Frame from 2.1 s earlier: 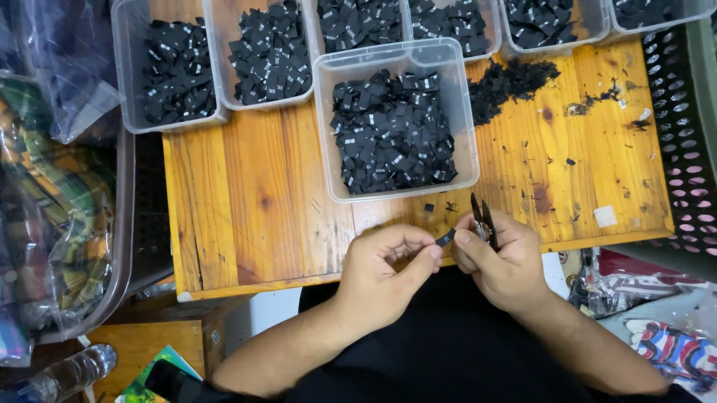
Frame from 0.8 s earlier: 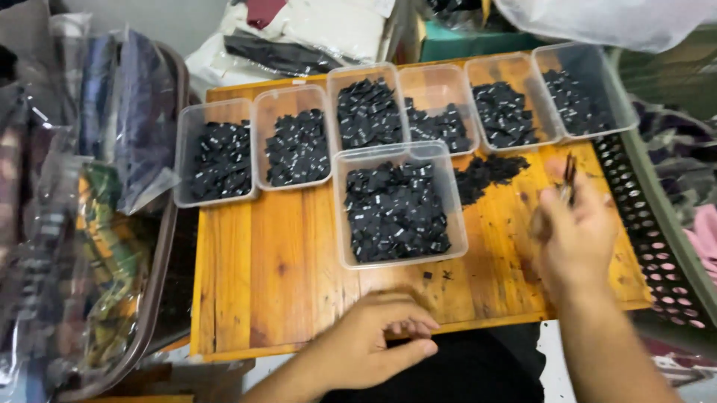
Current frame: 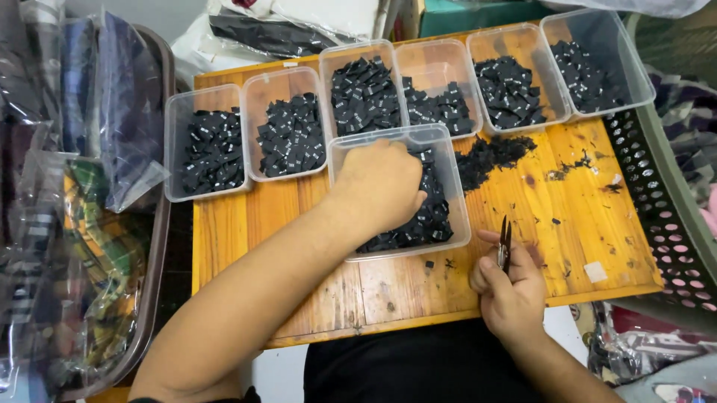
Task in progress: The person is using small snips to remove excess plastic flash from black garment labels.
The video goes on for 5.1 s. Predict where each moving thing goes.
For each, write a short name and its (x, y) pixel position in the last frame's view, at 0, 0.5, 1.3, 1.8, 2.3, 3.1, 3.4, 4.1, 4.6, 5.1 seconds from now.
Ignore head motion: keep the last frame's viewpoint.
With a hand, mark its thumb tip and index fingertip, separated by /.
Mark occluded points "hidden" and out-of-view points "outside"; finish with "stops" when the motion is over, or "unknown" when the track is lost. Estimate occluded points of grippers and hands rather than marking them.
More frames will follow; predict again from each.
small black thread snips: (504, 249) (500, 250) (498, 282) (490, 295) (505, 296) (509, 296) (504, 291) (486, 308) (487, 316) (486, 316)
black garment label: hidden hidden (457, 281) (450, 302) (476, 308) (477, 305) (471, 296) (470, 306) stops
left hand: (424, 198)/(401, 185) (424, 193)/(413, 204) (447, 279)/(450, 274) (468, 311)/(467, 288) (473, 315)/(474, 294) (478, 308)/(479, 305) (468, 302)/(467, 296) (467, 309)/(467, 306) (469, 314)/(469, 315) (470, 316)/(470, 315)
right hand: (484, 260)/(480, 233) (482, 260)/(476, 236) (471, 292)/(468, 286) (463, 306)/(470, 307) (483, 310)/(478, 305) (482, 306)/(485, 307) (517, 303)/(486, 302) (488, 325)/(475, 308) (488, 332)/(475, 315) (488, 329)/(475, 317)

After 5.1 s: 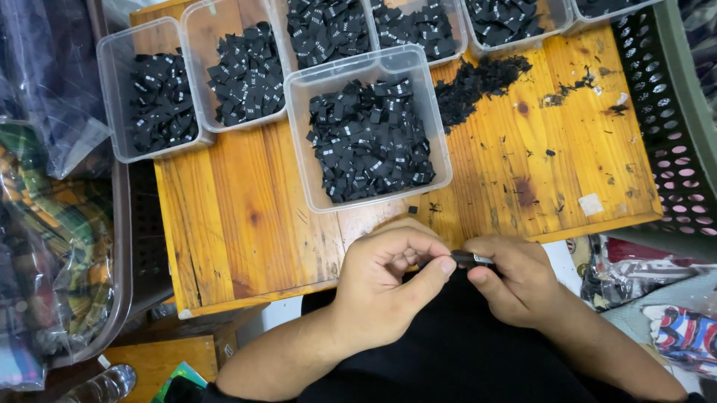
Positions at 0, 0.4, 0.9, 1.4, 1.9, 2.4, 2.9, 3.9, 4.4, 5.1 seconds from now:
small black thread snips: (473, 260) (474, 252) (461, 249) (462, 248) (460, 247) (470, 245) (462, 246) (458, 246) (498, 236) (502, 229)
black garment label: (451, 256) (444, 242) (440, 238) (439, 237) (440, 235) (440, 235) (442, 237) (441, 239) (454, 249) (453, 237)
left hand: (452, 262)/(451, 261) (439, 247)/(441, 243) (434, 242)/(439, 238) (435, 242)/(437, 238) (435, 240)/(437, 237) (434, 238)/(438, 237) (437, 242)/(440, 237) (440, 244)/(440, 239) (461, 257)/(459, 239) (455, 248)/(447, 237)
right hand: (474, 273)/(461, 261) (484, 269)/(464, 266) (466, 265)/(453, 260) (464, 264)/(450, 254) (462, 256)/(450, 257) (473, 249)/(457, 242) (468, 260)/(452, 256) (462, 259)/(450, 255) (474, 250)/(466, 242) (475, 237)/(466, 246)

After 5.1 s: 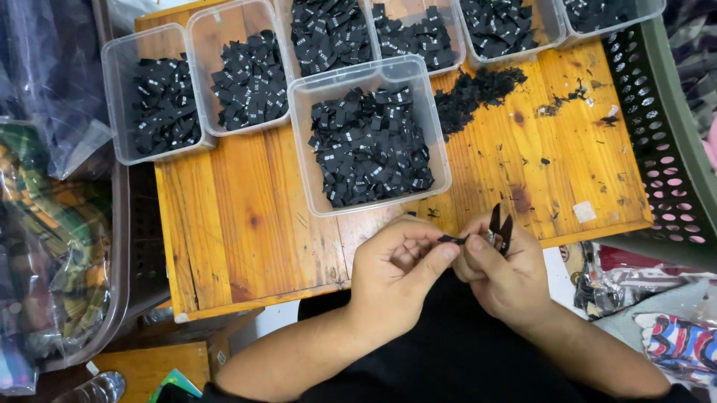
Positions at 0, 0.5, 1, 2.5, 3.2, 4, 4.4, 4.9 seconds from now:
small black thread snips: (499, 233) (503, 240) (493, 241) (452, 247) (458, 245) (452, 248) (486, 230) (507, 218)
black garment label: (451, 240) (452, 250) (454, 246) (433, 238) (439, 241) (434, 242) (443, 241) (456, 231)
left hand: (453, 251)/(446, 239) (451, 254)/(452, 245) (454, 255)/(456, 235) (433, 246)/(434, 239) (436, 246)/(435, 242) (436, 247)/(435, 247) (441, 250)/(443, 235) (415, 240)/(426, 217)
right hand: (473, 240)/(464, 249) (471, 249)/(465, 241) (461, 250)/(463, 249) (456, 263)/(438, 251) (466, 257)/(450, 265) (456, 260)/(441, 255) (470, 251)/(457, 236) (474, 227)/(471, 234)

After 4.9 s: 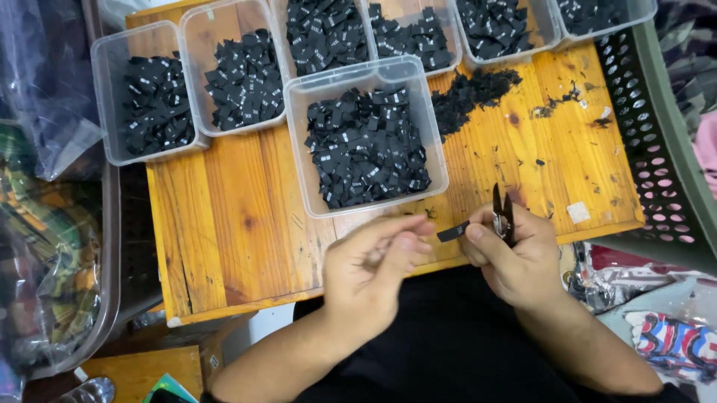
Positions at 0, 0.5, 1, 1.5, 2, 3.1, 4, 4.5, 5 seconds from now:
small black thread snips: (503, 219) (532, 177) (633, 21) (557, 82) (500, 151) (484, 222) (494, 231) (483, 241) (488, 234)
black garment label: (453, 233) (476, 181) hidden hidden hidden hidden hidden hidden hidden
black garment label: hidden hidden hidden hidden hidden (432, 233) (431, 248) (445, 260) (445, 256)
left hand: (413, 242)/(424, 219) (315, 191)/(323, 175) (327, 144)/(335, 126) (354, 139)/(380, 137) (388, 140)/(380, 139) (421, 238)/(413, 232) (438, 260)/(437, 254) (447, 271)/(448, 239) (449, 273)/(447, 235)
right hand: (471, 229)/(468, 235) (499, 177)/(493, 184) (606, 11)/(604, 21) (526, 75)/(526, 49) (476, 144)/(473, 120) (451, 229)/(449, 233) (463, 243)/(459, 241) (460, 255)/(457, 255) (461, 247)/(461, 254)

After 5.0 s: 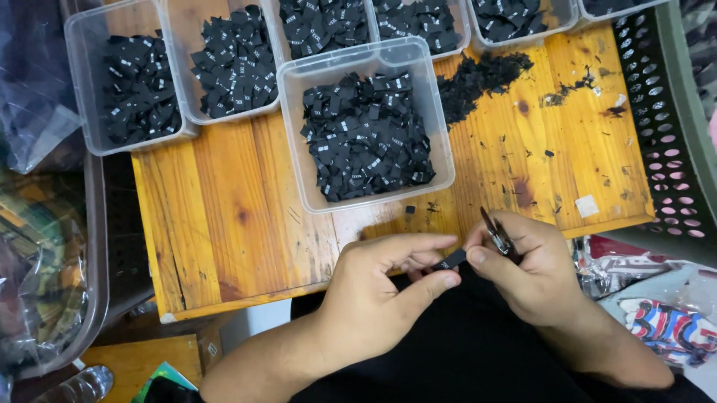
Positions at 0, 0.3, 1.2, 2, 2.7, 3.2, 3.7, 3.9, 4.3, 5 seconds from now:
small black thread snips: (499, 236) (499, 241) (469, 259) (468, 259) (469, 256) (472, 249) (465, 255) stops
black garment label: (451, 260) (448, 253) (445, 250) (450, 252) stops
left hand: (457, 280)/(455, 239) (452, 268)/(452, 242) (443, 256)/(445, 254) (448, 258)/(451, 254) (457, 255)/(458, 253) (450, 251)/(452, 248) (452, 255)/(453, 251) (450, 255)/(452, 252) (453, 257)/(454, 253) (454, 259)/(456, 257)
right hand: (469, 250)/(469, 257) (466, 250)/(464, 257) (480, 272)/(464, 269) (474, 272)/(457, 263) (474, 268)/(460, 263) (484, 261)/(469, 270) (471, 267)/(455, 258) stops

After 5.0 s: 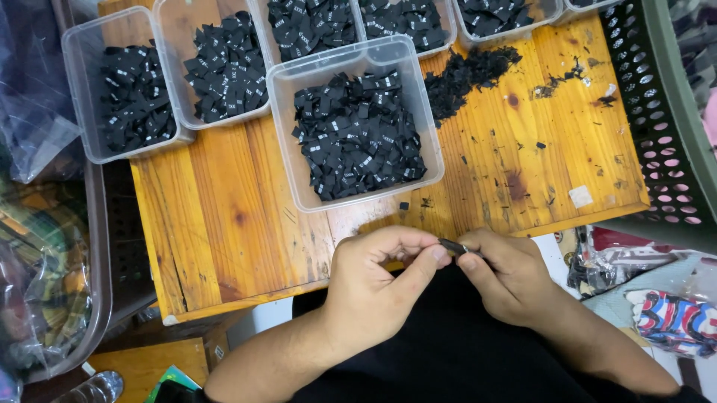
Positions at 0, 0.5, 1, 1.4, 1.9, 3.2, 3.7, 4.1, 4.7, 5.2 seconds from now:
small black thread snips: (459, 249) (488, 227) (511, 215) (500, 215) (492, 221) (498, 222) (482, 229) (491, 228) (484, 229) (491, 225)
black garment label: (440, 243) (446, 238) (455, 226) (450, 232) (442, 236) (428, 246) (444, 249) (446, 248) (445, 244) (439, 239)
left hand: (442, 251)/(445, 249) (442, 246)/(443, 212) (425, 243)/(437, 212) (450, 255)/(446, 228) (441, 246)/(438, 225) (442, 249)/(428, 248) (452, 264)/(444, 221) (457, 262)/(450, 226) (445, 249)/(444, 252) (439, 244)/(438, 246)
right hand: (463, 257)/(450, 254) (468, 240)/(458, 232) (477, 224)/(472, 233) (470, 225)/(464, 235) (469, 233)/(456, 220) (466, 236)/(463, 230) (460, 247)/(456, 245) (461, 240)/(461, 244) (453, 243)/(452, 240) (472, 236)/(459, 234)

